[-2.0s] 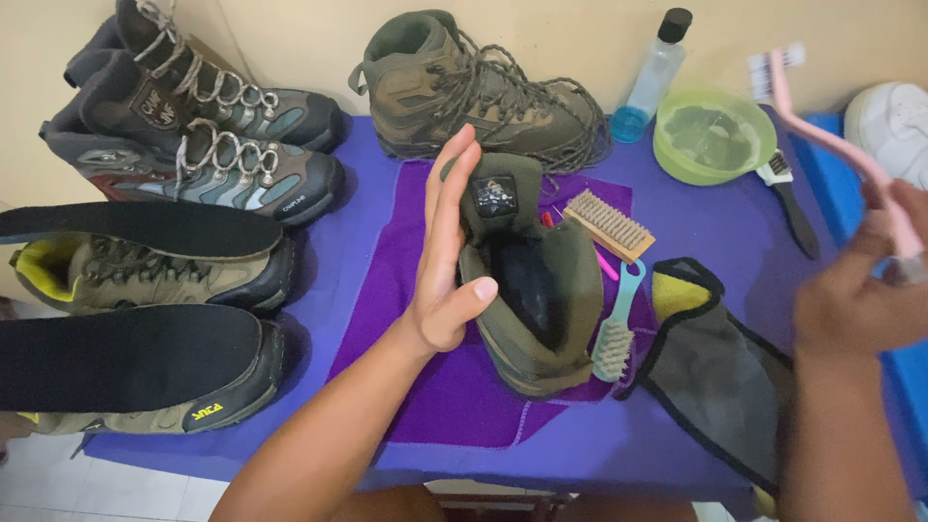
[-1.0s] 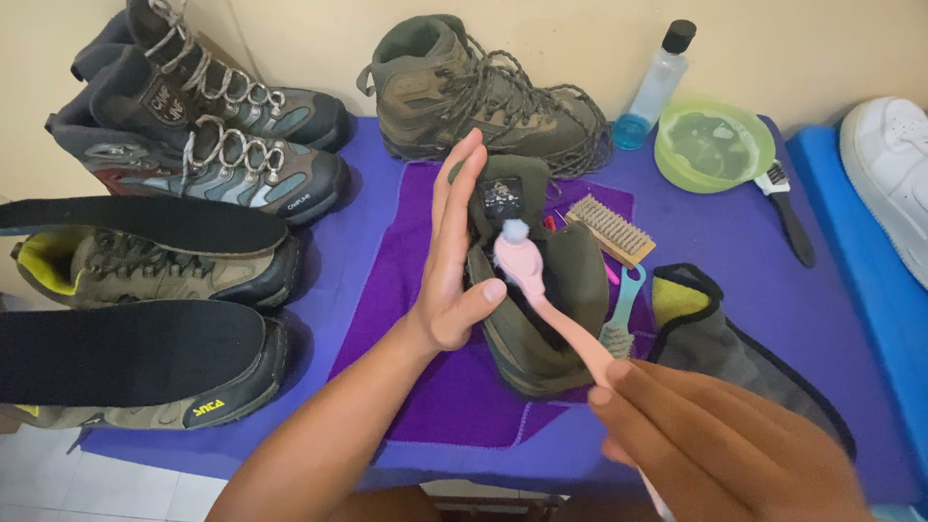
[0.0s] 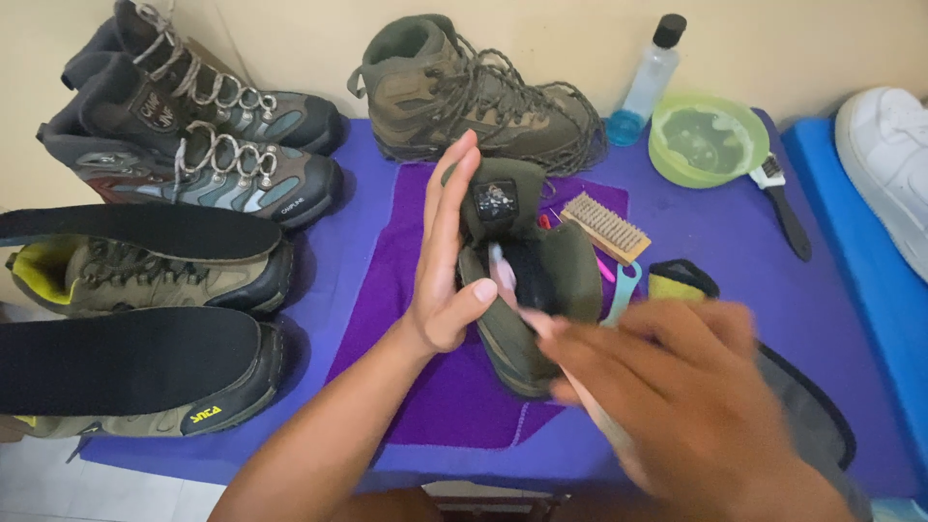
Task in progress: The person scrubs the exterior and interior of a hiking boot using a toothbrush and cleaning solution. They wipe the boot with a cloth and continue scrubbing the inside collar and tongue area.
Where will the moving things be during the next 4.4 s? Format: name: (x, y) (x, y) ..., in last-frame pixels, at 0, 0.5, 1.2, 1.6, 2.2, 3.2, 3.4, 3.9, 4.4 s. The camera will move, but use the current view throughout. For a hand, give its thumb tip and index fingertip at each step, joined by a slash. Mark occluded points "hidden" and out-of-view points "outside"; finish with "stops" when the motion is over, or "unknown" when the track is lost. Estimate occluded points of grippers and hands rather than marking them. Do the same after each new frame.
pink long-handled toothbrush: (558, 345) (534, 268) (546, 316) (538, 269) (534, 293) (537, 288) (551, 311) (549, 303) (576, 327)
unlaced olive hiking boot: (526, 278) (526, 284) (526, 282) (509, 289) (515, 283) (518, 284) stops
right hand: (554, 383)/(545, 329) (531, 275)/(510, 248) (601, 346)/(535, 302) (545, 284)/(521, 248) (546, 320)/(523, 279) (563, 313)/(507, 267) (592, 346)/(545, 311) (607, 341)/(555, 309) (624, 358)/(567, 319)

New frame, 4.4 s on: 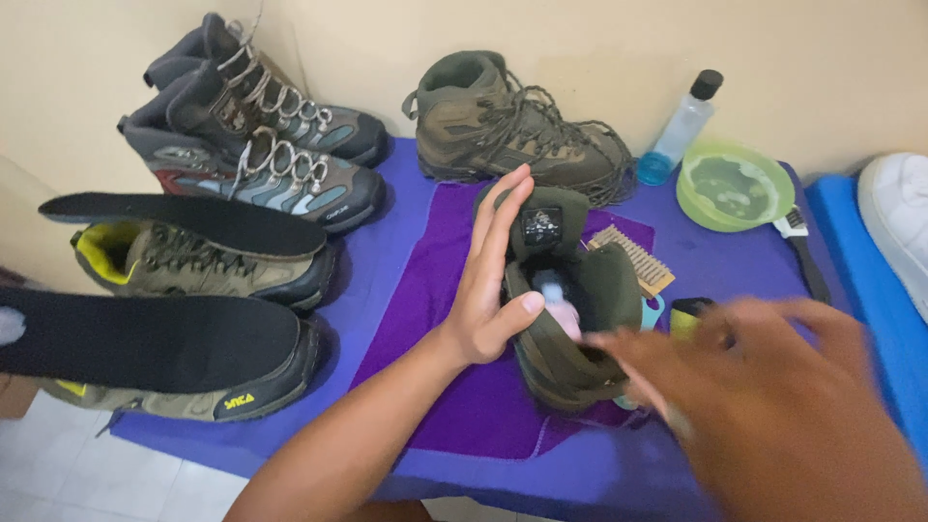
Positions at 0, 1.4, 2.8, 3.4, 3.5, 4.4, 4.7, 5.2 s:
pink long-handled toothbrush: (609, 351) (584, 315) (639, 341) (640, 328) (603, 290) (625, 337) (597, 269) (604, 262)
left hand: (534, 299)/(530, 183) (539, 291)/(539, 187) stops
right hand: (655, 384)/(601, 342) (605, 350)/(552, 287) (669, 392)/(609, 336) (655, 370)/(618, 327) (616, 315)/(591, 276) (639, 369)/(594, 329) (609, 281)/(581, 252) (615, 285)/(588, 254)

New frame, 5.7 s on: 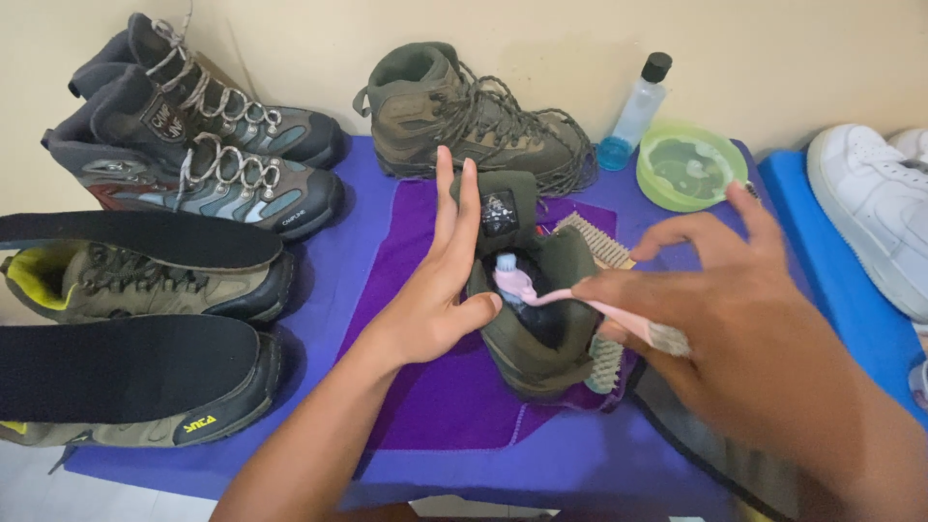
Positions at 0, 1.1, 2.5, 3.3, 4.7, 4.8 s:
pink long-handled toothbrush: (592, 302) (571, 315) (550, 274) hidden (754, 186) (741, 194)
right hand: (614, 326)/(576, 296) (616, 328)/(566, 327) (586, 296)/(567, 291) unknown

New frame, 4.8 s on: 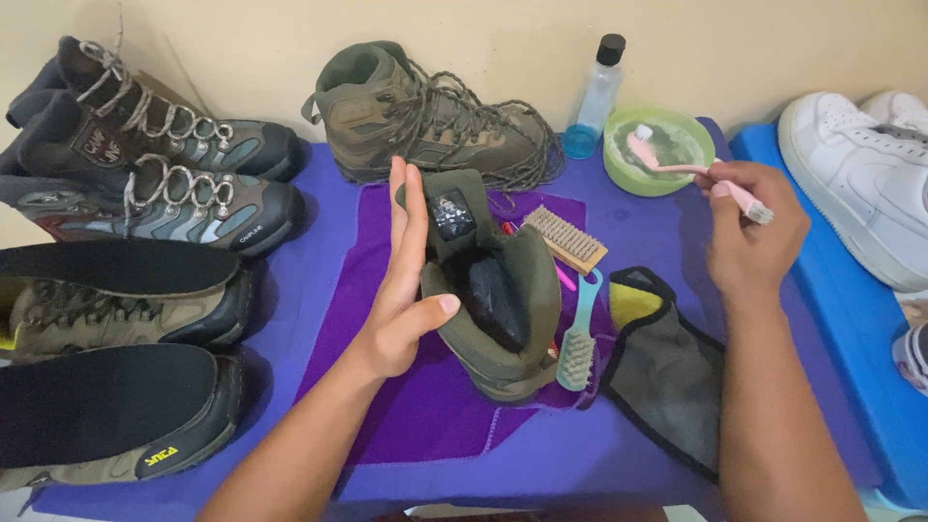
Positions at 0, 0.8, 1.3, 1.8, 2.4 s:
pink long-handled toothbrush: (699, 171) (704, 163) (745, 157) (793, 150) (777, 160)
right hand: (727, 179)/(717, 171) (732, 174)/(722, 166) (822, 161)/(797, 156) (901, 172)/(860, 161) (878, 180)/(839, 175)

